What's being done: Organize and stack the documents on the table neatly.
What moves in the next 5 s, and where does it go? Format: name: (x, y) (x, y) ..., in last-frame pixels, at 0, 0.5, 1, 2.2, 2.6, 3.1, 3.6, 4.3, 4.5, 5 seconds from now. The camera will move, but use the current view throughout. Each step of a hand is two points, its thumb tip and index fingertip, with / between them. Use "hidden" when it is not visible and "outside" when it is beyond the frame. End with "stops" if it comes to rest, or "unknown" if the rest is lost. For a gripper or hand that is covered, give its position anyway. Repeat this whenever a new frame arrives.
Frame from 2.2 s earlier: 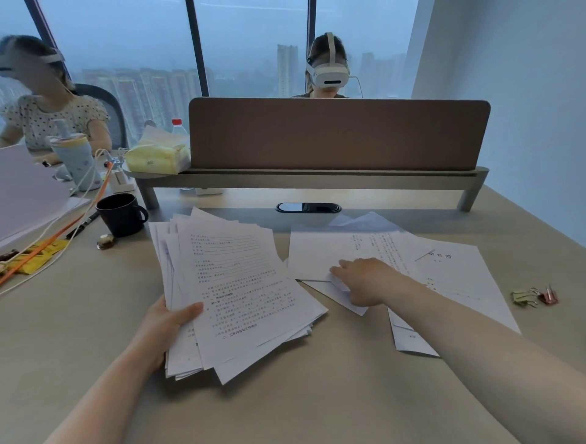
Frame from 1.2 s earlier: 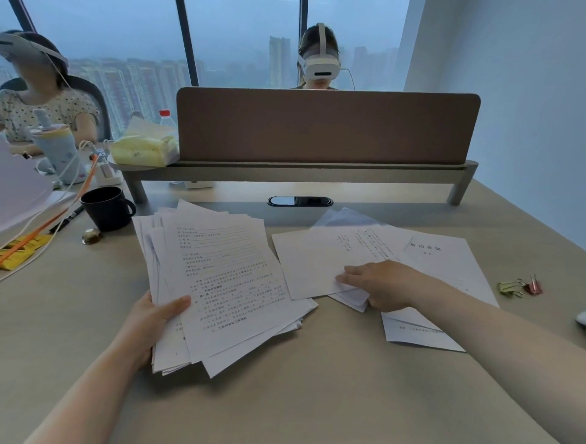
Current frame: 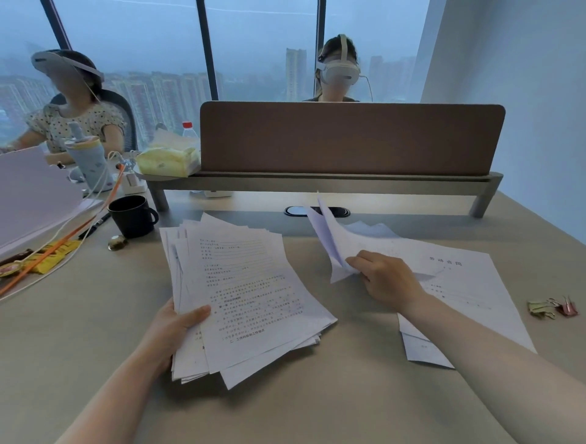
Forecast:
thick stack of white documents: (245, 298) (251, 345) (260, 337) (294, 308) (295, 310) (288, 311) (290, 316) (291, 314) (293, 310) (304, 242)
loose sheets with short text: (357, 245) (268, 284) (256, 314) (300, 297) (300, 299) (288, 302) hidden hidden hidden hidden
contract title sheets: (462, 298) (462, 298) (462, 298) (467, 302) (473, 303) (362, 276) (309, 309) hidden hidden hidden
left hand: (211, 312)/(206, 296) (191, 293)/(203, 303) (202, 304)/(212, 311) (251, 313)/(249, 294) (252, 316)/(250, 296) (248, 319)/(248, 297) (243, 287)/(253, 303) (256, 316)/(257, 312) (253, 321)/(257, 299) (273, 274)/(261, 251)
right hand: (369, 273)/(353, 267) (311, 301)/(309, 312) (318, 316)/(301, 325) (399, 317)/(412, 303) (430, 297)/(424, 291) (331, 275)/(326, 271) (256, 293)/(270, 309) (341, 300)/(337, 276) (348, 301)/(342, 282) (360, 237)/(356, 235)

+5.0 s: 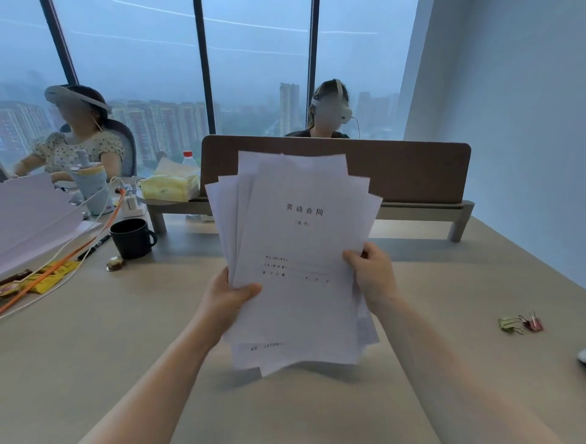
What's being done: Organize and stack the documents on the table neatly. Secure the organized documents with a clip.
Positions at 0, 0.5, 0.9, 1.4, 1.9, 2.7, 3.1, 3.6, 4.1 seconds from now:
thick stack of white documents: (295, 261) (291, 254) (295, 256) (299, 245) (299, 248) (305, 236) (302, 272) (302, 294) (304, 298)
left hand: (266, 290)/(256, 270) (255, 242)/(232, 234) (254, 241)/(238, 231) (266, 255)/(258, 251) (264, 276)/(266, 267) (253, 253)/(255, 245) (264, 214)/(267, 220) (261, 252)/(251, 238) (247, 289)/(242, 277)
right hand: (344, 257)/(341, 255) (345, 242)/(354, 238) (344, 239)/(346, 220) (342, 250)/(339, 252) (337, 270)/(334, 277) (362, 245)/(408, 218) (371, 250)/(372, 242) (364, 293)/(371, 293) (367, 294)/(368, 290)

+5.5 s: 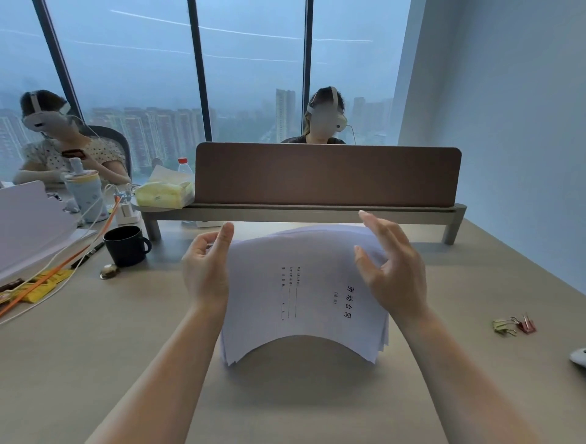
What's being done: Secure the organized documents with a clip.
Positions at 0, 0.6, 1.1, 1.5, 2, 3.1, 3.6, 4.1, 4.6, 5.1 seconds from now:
thick stack of white documents: (304, 288) (305, 295) (306, 294) (302, 282) (299, 295) (297, 299) (296, 293) (295, 256) (294, 284) (303, 268)
left hand: (226, 222)/(231, 239) (220, 248)/(228, 248) (231, 254)/(228, 247) (243, 271)/(240, 264) (227, 239)/(220, 240) (241, 278)/(232, 253) (249, 301)/(242, 285) (248, 259)/(237, 230) (275, 287)/(269, 279) (277, 271)/(273, 280)
right hand: (360, 247)/(362, 212) (380, 255)/(377, 257) (375, 272)/(381, 251) (364, 276)/(362, 275) (366, 263)/(361, 241) (350, 285)/(352, 275) (348, 293)/(351, 299) (340, 205)/(345, 217) (328, 201)/(343, 157) (344, 243)/(342, 259)

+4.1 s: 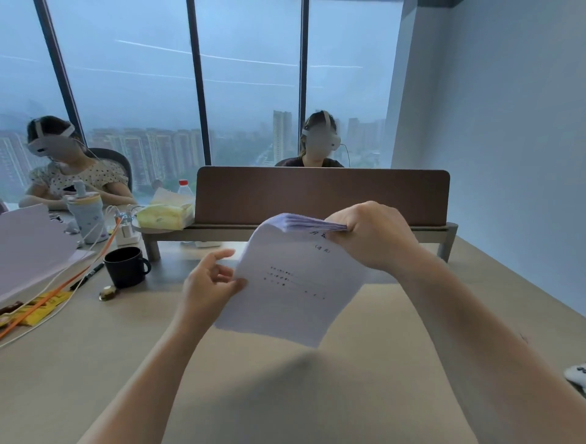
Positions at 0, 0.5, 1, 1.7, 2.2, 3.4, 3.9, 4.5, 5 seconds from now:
thick stack of white documents: (293, 277) (293, 305) (301, 289) (299, 288) (299, 290) (307, 293) (308, 282) (308, 290) (315, 297)
left hand: (248, 281)/(237, 252) (274, 308)/(268, 300) (276, 292)/(272, 301) (258, 252)/(226, 211) (256, 244)/(253, 220) (285, 297)/(282, 296) (290, 303)/(282, 300) (291, 329)/(286, 321) (298, 336)/(294, 322)
right hand: (335, 229)/(339, 241) (324, 225)/(337, 185) (340, 265)/(338, 280) (345, 248)/(365, 206) (351, 238)/(342, 221) (334, 287)/(336, 307) (332, 296)/(340, 314) (330, 309)/(329, 300) (346, 304)/(340, 309)

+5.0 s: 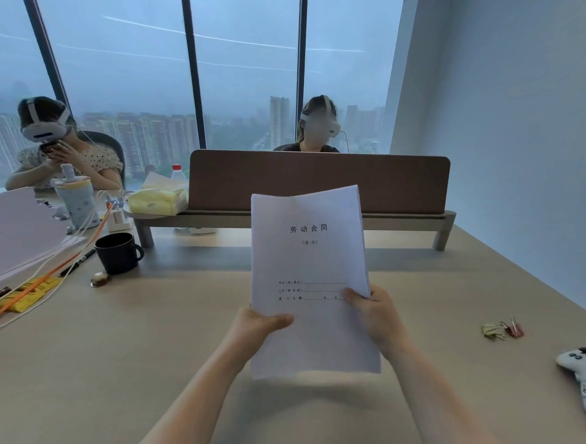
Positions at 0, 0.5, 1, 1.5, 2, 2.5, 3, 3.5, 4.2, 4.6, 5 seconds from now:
thick stack of white documents: (311, 284) (339, 324) (366, 355) (364, 362) (361, 366) (362, 369) (364, 370) (363, 374) (359, 368) stops
yellow binder clip: (493, 330) (493, 330) (493, 330) (493, 330) (490, 329) (483, 328) (434, 299) (347, 277) (319, 275) (319, 280) (317, 282)
left hand: (294, 323)/(290, 309) (298, 313)/(304, 304) (311, 296)/(319, 298) (314, 299)/(322, 302) (314, 301)/(324, 303) (315, 302)/(323, 304) (316, 303)/(326, 307) (322, 307)/(324, 298) (316, 308)/(322, 298) stops
right hand: (343, 291)/(337, 297) (368, 332)/(362, 331) (395, 357)/(390, 357) (400, 352)/(393, 348) (495, 325)/(503, 325) (497, 324)/(486, 334) (436, 295)/(438, 290) (346, 279)/(343, 258) (323, 275)/(315, 264) (322, 279)/(315, 269) (319, 281)/(312, 270)

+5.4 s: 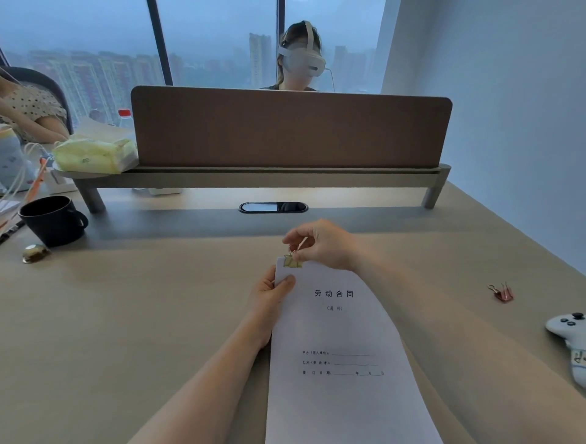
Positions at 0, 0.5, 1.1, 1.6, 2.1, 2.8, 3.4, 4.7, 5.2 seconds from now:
yellow binder clip: (293, 261) (305, 261) (310, 266) (306, 270) (302, 272) (298, 272) (296, 272) (294, 270) (290, 269)
red binder clip: (504, 294) (504, 294) hidden hidden (436, 284) (374, 282) (368, 260) (364, 272) (361, 268)
left hand: (296, 279)/(299, 266) (303, 283)/(305, 272) (308, 279)/(308, 274) (309, 280)/(307, 277) (306, 280)/(303, 278) (306, 282)/(302, 278) (308, 283)/(303, 279) (305, 283)/(304, 277) (299, 280)/(300, 277)
right hand: (294, 256)/(284, 243) (435, 260)/(424, 255) (492, 289)/(501, 281) (487, 281)/(476, 282) (444, 277)/(432, 286) (378, 272)/(367, 281) (369, 250)/(365, 260) (356, 259)/(364, 270) (365, 259)/(363, 264)

